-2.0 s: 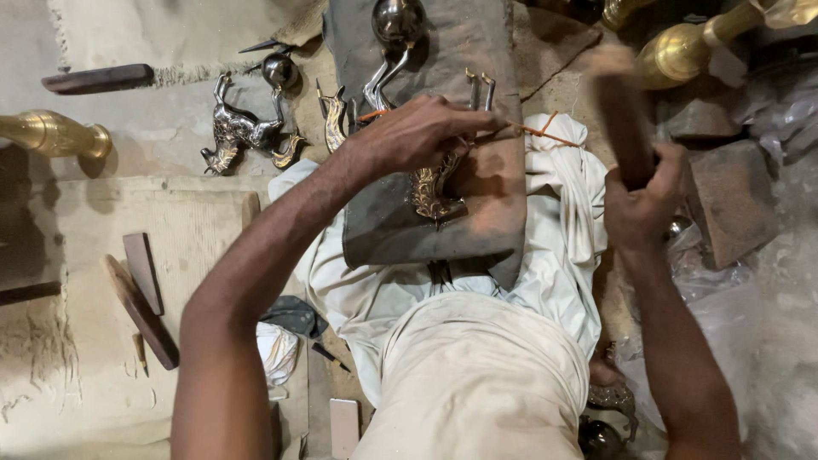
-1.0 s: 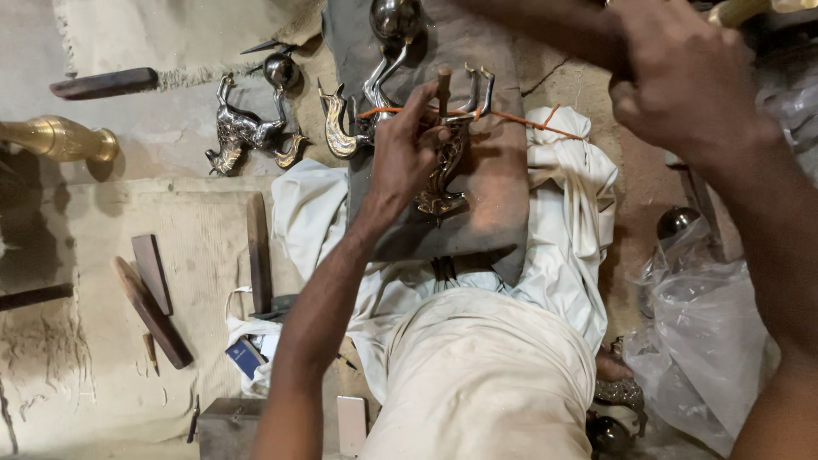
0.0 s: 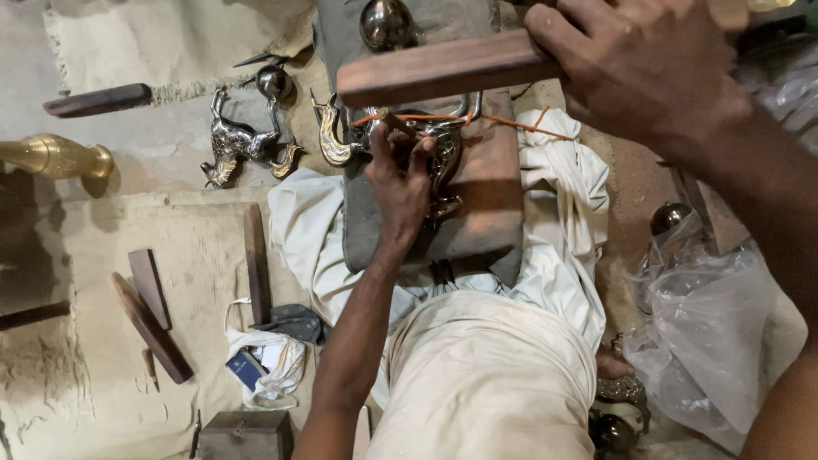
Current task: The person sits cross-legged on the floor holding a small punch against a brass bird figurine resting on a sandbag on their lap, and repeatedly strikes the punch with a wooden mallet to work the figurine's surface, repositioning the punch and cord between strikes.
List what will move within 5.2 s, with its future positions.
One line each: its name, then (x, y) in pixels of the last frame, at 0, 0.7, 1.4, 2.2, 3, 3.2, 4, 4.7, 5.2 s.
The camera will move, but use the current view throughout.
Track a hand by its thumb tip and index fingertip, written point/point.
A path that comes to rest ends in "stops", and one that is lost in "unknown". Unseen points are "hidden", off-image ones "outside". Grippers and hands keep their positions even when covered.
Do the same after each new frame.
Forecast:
long wooden mallet stick: (511, 59) (569, 81) (593, 187) (573, 114) (593, 108) (591, 133) (557, 180) (550, 174) (550, 174)
small metal punch: (400, 126) (441, 114) (494, 142) (443, 107) (464, 102) (469, 101) (405, 135) (403, 123) (402, 125)
left hand: (426, 138)/(399, 124) (428, 138)/(436, 89) (473, 154)/(505, 135) (423, 134)/(449, 91) (458, 131)/(469, 76) (466, 136)/(473, 83) (428, 157)/(409, 124) (428, 148)/(412, 118) (428, 148)/(411, 120)
right hand: (553, 48)/(539, 14) (609, 109)/(612, 65) (549, 217)/(592, 201) (589, 168)/(609, 112) (583, 157)/(607, 111) (570, 181)/(596, 133) (533, 206)/(545, 193) (529, 203)/(537, 189) (530, 203)/(537, 188)

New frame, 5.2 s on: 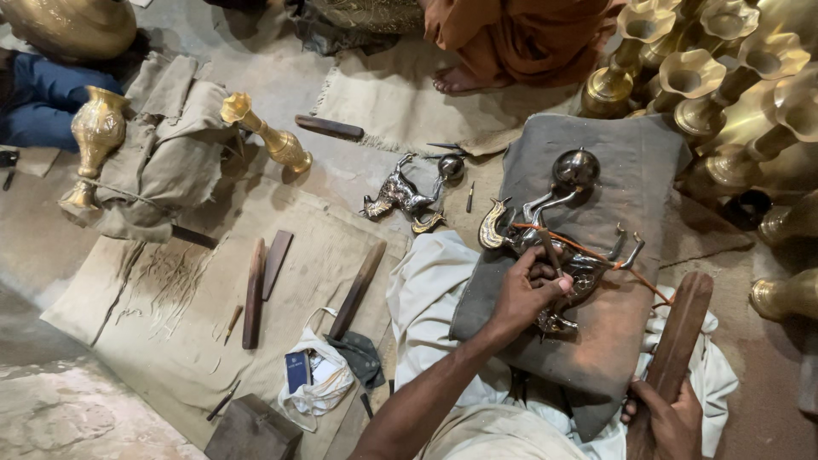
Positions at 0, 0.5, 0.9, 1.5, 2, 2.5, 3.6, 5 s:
long wooden mallet stick: (668, 364) (669, 363) (668, 363) (670, 369) (671, 369) (671, 369) (775, 337) (720, 255)
small metal punch: (552, 253) (551, 255) (551, 254) (543, 244) (546, 248) (545, 247) (527, 246) (560, 258)
left hand: (567, 282)/(560, 253) (567, 283)/(559, 253) (566, 283)/(559, 252) (562, 271)/(553, 244) (565, 275)/(554, 241) (565, 274)/(555, 241) (548, 273)/(532, 237) (578, 274)/(575, 243)
right hand: (635, 381)/(649, 370) (635, 381)/(649, 370) (634, 381)/(646, 370) (634, 384)/(649, 375) (635, 384)/(648, 379) (634, 383)/(648, 377) (703, 380)/(734, 378) (749, 284)/(763, 243)

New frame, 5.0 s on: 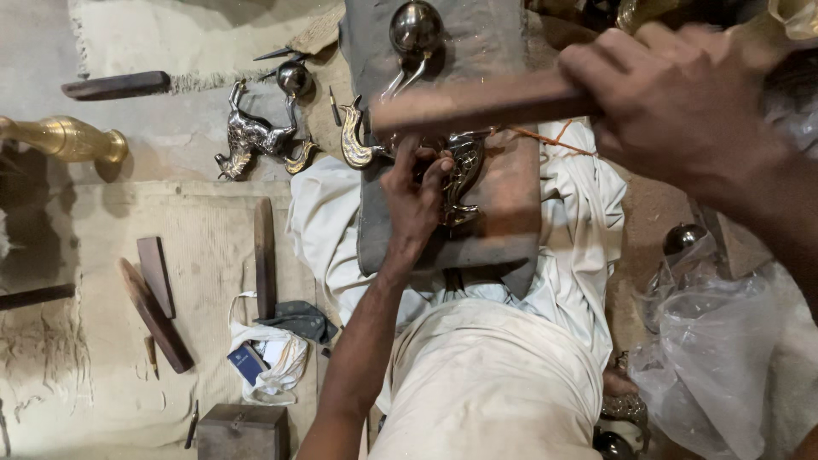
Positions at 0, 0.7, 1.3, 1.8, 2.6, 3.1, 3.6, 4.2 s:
long wooden mallet stick: (556, 92) (589, 112) (606, 193) (582, 215) (563, 66) (553, 82) (582, 162) (602, 114)
small metal punch: (424, 152) (457, 139) (498, 160) (494, 176) (444, 120) (461, 130) (485, 147) (437, 140)
left hand: (447, 160)/(431, 130) (436, 165)/(457, 118) (469, 168)/(513, 143) (468, 181)/(498, 168) (437, 144)/(440, 101) (455, 152)/(467, 107) (466, 163)/(512, 130) (450, 149)/(437, 108)
right hand: (587, 113)/(588, 63) (634, 163)/(639, 121) (585, 230)/(622, 194) (584, 238)/(614, 207) (611, 98)/(606, 30) (604, 125)/(608, 69) (608, 182)/(625, 148) (640, 139)/(632, 99)

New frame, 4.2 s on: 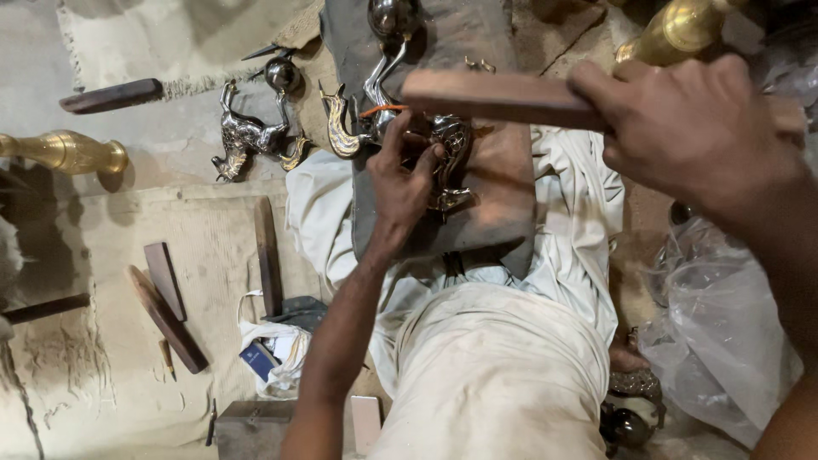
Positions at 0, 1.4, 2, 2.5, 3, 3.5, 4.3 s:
long wooden mallet stick: (575, 103) (595, 151) (725, 205) (618, 227) (504, 48) (428, 48) (562, 66)
small metal punch: (419, 138) (469, 135) (321, 80) (349, 99) (399, 109) (402, 119) (445, 104)
left hand: (433, 145)/(417, 107) (439, 156)/(482, 119) (360, 108)/(321, 68) (383, 127)/(352, 84) (431, 123)/(390, 93) (430, 125)/(395, 117) (426, 134)/(436, 79)
right hand: (612, 126)/(603, 87) (587, 191)/(616, 151) (613, 199)/(647, 172) (505, 193)/(521, 178) (536, 118)/(557, 82) (502, 24)/outside (614, 89)/(620, 33)

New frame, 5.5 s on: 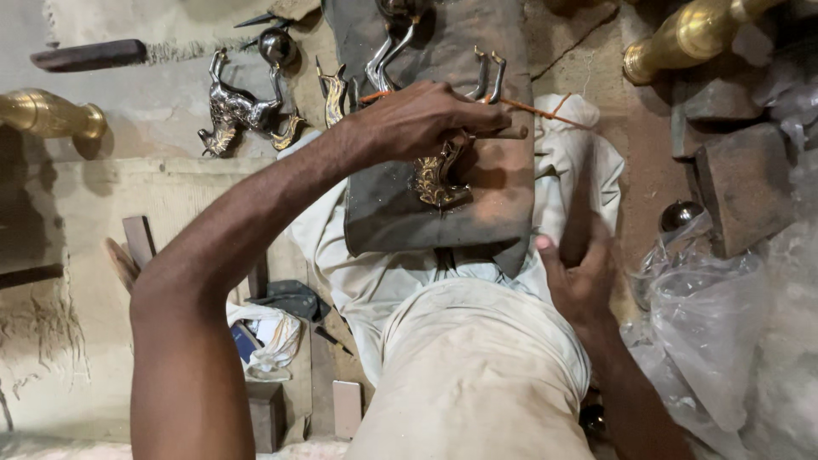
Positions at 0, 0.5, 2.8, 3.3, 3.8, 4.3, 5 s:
long wooden mallet stick: (579, 211) (603, 177) (641, 17) (597, 114) (608, 186) (572, 206) (578, 186)
small metal punch: (496, 133) (489, 120) (456, 70) (484, 92) (508, 124) stops
left hand: (474, 137)/(507, 116) (476, 123)/(504, 111) (450, 101)/(448, 51) (446, 107)/(495, 59) (480, 133)/(521, 109) (497, 123)/(523, 121) (485, 122)/(511, 118)
right hand: (540, 241)/(590, 214) (559, 227)/(608, 210) (651, 64)/outside (617, 175)/(644, 106) (560, 229)/(619, 189) (547, 247)/(598, 210) (566, 241)/(604, 212)

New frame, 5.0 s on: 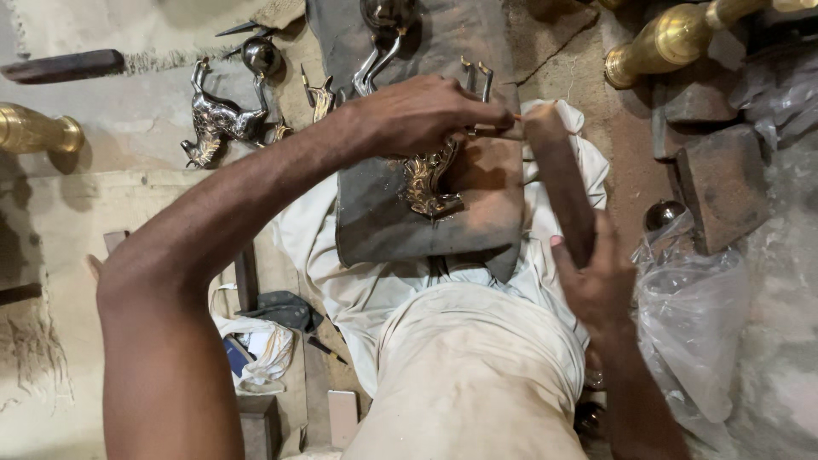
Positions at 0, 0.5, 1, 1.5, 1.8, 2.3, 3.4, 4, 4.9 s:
long wooden mallet stick: (565, 192) (602, 120) (581, 116) (524, 44) (489, 19) (541, 0) (557, 179) (536, 204) (583, 100)
small metal punch: (492, 133) (484, 103) (444, 81) (398, 97) (406, 91) (435, 80) (499, 124) (491, 150) (466, 93)
left hand: (473, 132)/(499, 127) (465, 115)/(490, 93) (431, 104)/(445, 55) (432, 114)/(383, 84) (437, 111)/(394, 80) (443, 108)/(421, 50) (483, 137)/(520, 111) (469, 141)/(507, 146) (448, 121)/(468, 69)
right hand: (556, 245)/(592, 216) (590, 195)/(637, 154) (596, 177)/(620, 121) (572, 62)/(551, 2) (583, 21)/outside (613, 31)/outside (534, 234)/(583, 195) (515, 247)/(554, 224) (635, 153)/(638, 93)

